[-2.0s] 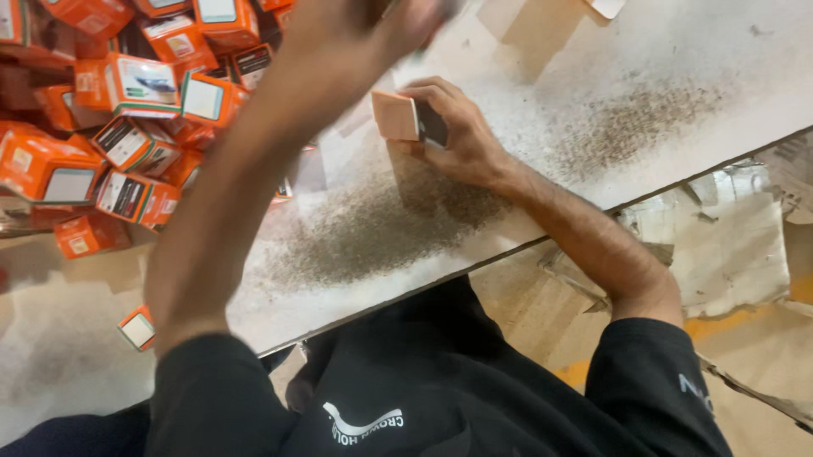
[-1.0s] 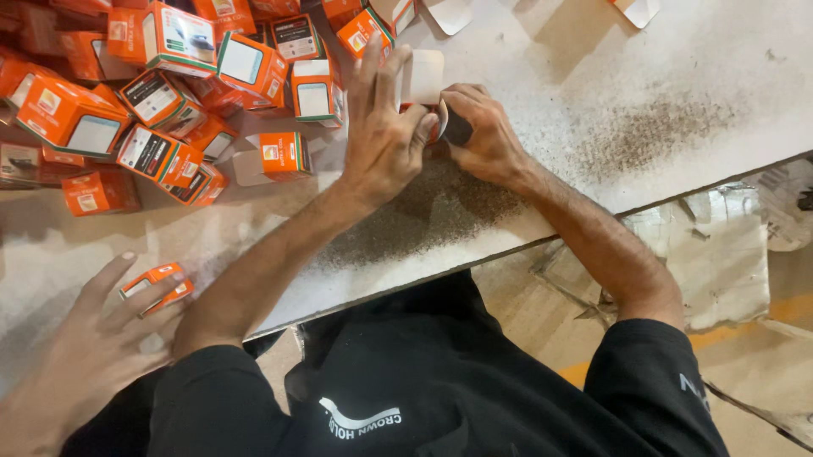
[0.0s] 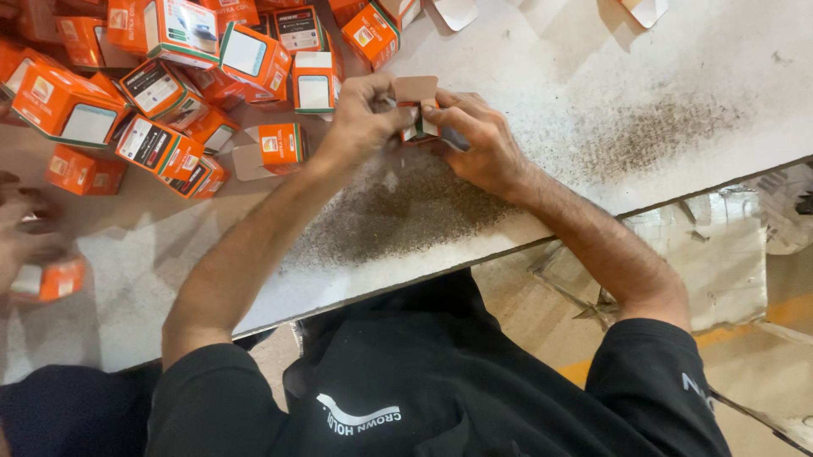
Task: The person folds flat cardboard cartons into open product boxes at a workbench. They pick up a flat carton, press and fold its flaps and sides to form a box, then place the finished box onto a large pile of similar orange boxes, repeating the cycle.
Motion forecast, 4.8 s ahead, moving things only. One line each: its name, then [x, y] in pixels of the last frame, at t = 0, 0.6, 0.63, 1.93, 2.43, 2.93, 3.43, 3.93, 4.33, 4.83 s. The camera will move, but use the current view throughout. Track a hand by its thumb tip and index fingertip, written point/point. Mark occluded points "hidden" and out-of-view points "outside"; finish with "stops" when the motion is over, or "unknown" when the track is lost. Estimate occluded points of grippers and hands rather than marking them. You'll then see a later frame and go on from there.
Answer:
small orange carton: [417, 114] [422, 124] [422, 125] [422, 78] [407, 127] hidden hidden hidden hidden hidden
small orange carton: [453, 11] [453, 11] [453, 11] [453, 11] [469, 71] [356, 76] [232, 48] [334, 105] [411, 148] [409, 142]
orange plastic product packet: hidden hidden hidden hidden hidden [330, 128] [228, 123] [127, 104] [396, 148] [407, 150]
left hand: [415, 115]/[421, 101] [419, 145]/[414, 133] [418, 148]/[413, 136] unknown
right hand: [430, 145]/[428, 109] [443, 136]/[454, 103] [442, 136]/[453, 102] [432, 111]/[445, 75] [441, 114]/[455, 72] [360, 145]/[363, 83] [242, 71]/outside unknown

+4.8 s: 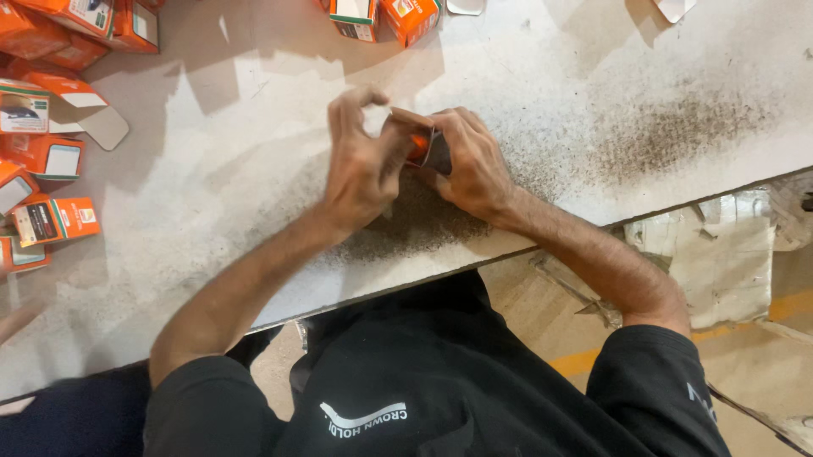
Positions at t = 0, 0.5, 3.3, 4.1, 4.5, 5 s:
small orange carton: hidden hidden [451, 107] [438, 109] [431, 107] [420, 112]
orange plastic product packet: hidden hidden outside [438, 111] [437, 109] hidden
left hand: [412, 143]/[412, 125] [410, 140]/[421, 119] [459, 29]/outside [429, 114]/[409, 72] [432, 97]/[434, 86] [429, 115]/[421, 97]
right hand: [412, 168]/[426, 123] [427, 160]/[428, 121] [453, 127]/[450, 82] [444, 135]/[441, 90] [437, 135]/[448, 82] [439, 131]/[431, 97]

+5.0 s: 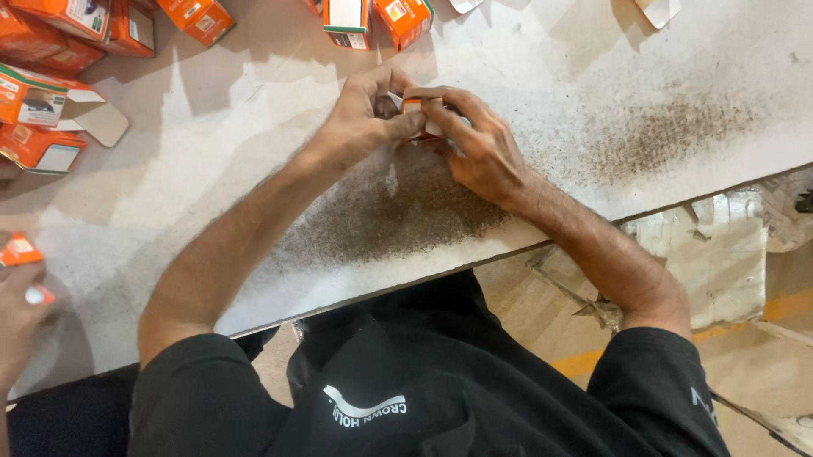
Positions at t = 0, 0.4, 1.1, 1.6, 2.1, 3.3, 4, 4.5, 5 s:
small orange carton: [656, 10] [656, 10] [656, 10] outside outside [525, 66] [478, 110] [470, 112] [461, 110]
orange plastic product packet: hidden hidden hidden hidden hidden outside [444, 67] [462, 120] [457, 119]
left hand: [424, 121]/[417, 103] [425, 151]/[429, 116] [409, 139]/[411, 148] [380, 111]/[395, 76] unknown
right hand: [435, 137]/[427, 103] [440, 140]/[455, 107] [438, 138]/[457, 101] [609, 15]/outside [690, 4]/outside [495, 102]/[519, 54] [454, 143]/[474, 100] [459, 137]/[465, 106] [456, 134]/[481, 88]

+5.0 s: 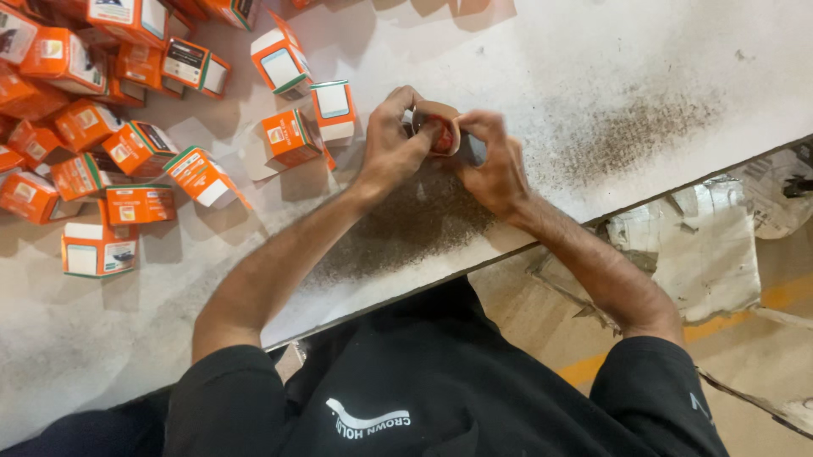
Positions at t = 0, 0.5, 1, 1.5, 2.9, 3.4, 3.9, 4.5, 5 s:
small orange carton: [437, 129] [405, 121] [411, 136] [413, 143] hidden hidden hidden hidden hidden
small orange carton: [334, 112] [334, 112] [334, 112] [334, 112] [415, 137] [394, 162] [396, 152] [391, 142] [403, 152]
orange plastic product packet: hidden hidden hidden hidden [430, 22] [401, 188] [404, 165] [389, 155] hidden
left hand: [436, 122]/[432, 115] [392, 121]/[400, 111] [413, 160]/[410, 131] [406, 167]/[398, 162] [398, 39]/[407, 22] [393, 185]/[388, 163] [396, 156]/[378, 135] [373, 143]/[396, 133] [395, 164]/[408, 138]
right hand: [439, 151]/[458, 107] [424, 142]/[417, 107] [411, 148]/[424, 128] [408, 163]/[428, 130] [430, 173]/[430, 114] [416, 178]/[400, 138] [407, 182]/[408, 136] [421, 172]/[402, 137] [413, 171]/[423, 148]

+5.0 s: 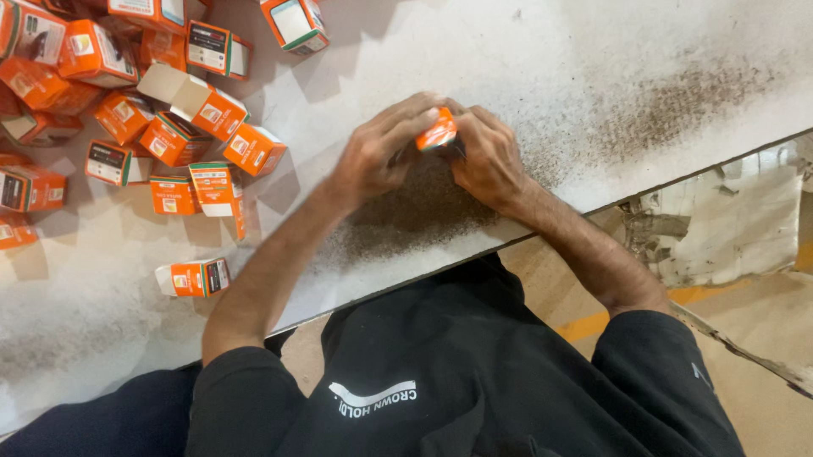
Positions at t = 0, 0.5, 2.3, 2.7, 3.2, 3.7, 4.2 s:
small orange carton: hidden hidden [467, 90] [461, 109] [448, 105] [441, 115] [434, 112]
left hand: [426, 138]/[441, 113] [424, 134]/[425, 129] unknown
right hand: [443, 139]/[454, 117] [445, 139]/[456, 118] [462, 122]/[482, 60] [448, 137]/[462, 90] [451, 138]/[454, 94] [444, 141]/[459, 92] [446, 139]/[441, 105]

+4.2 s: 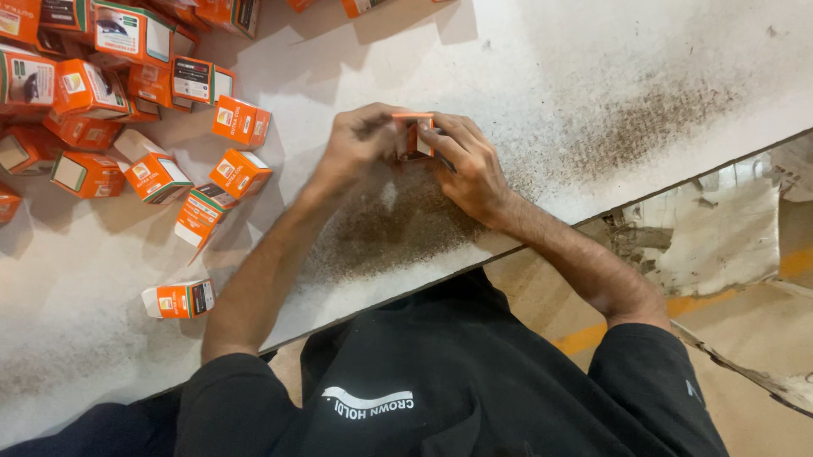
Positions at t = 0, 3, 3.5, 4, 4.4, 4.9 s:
small orange carton: hidden [549, 3] [490, 155] [401, 140] [426, 154] [421, 144]
orange plastic product packet: hidden outside outside [443, 58] [419, 159] [425, 163]
right hand: [427, 160]/[421, 129] [539, 14]/outside [464, 182]/[478, 130] [406, 161]/[396, 114] [426, 163]/[408, 127] [423, 172]/[414, 122]

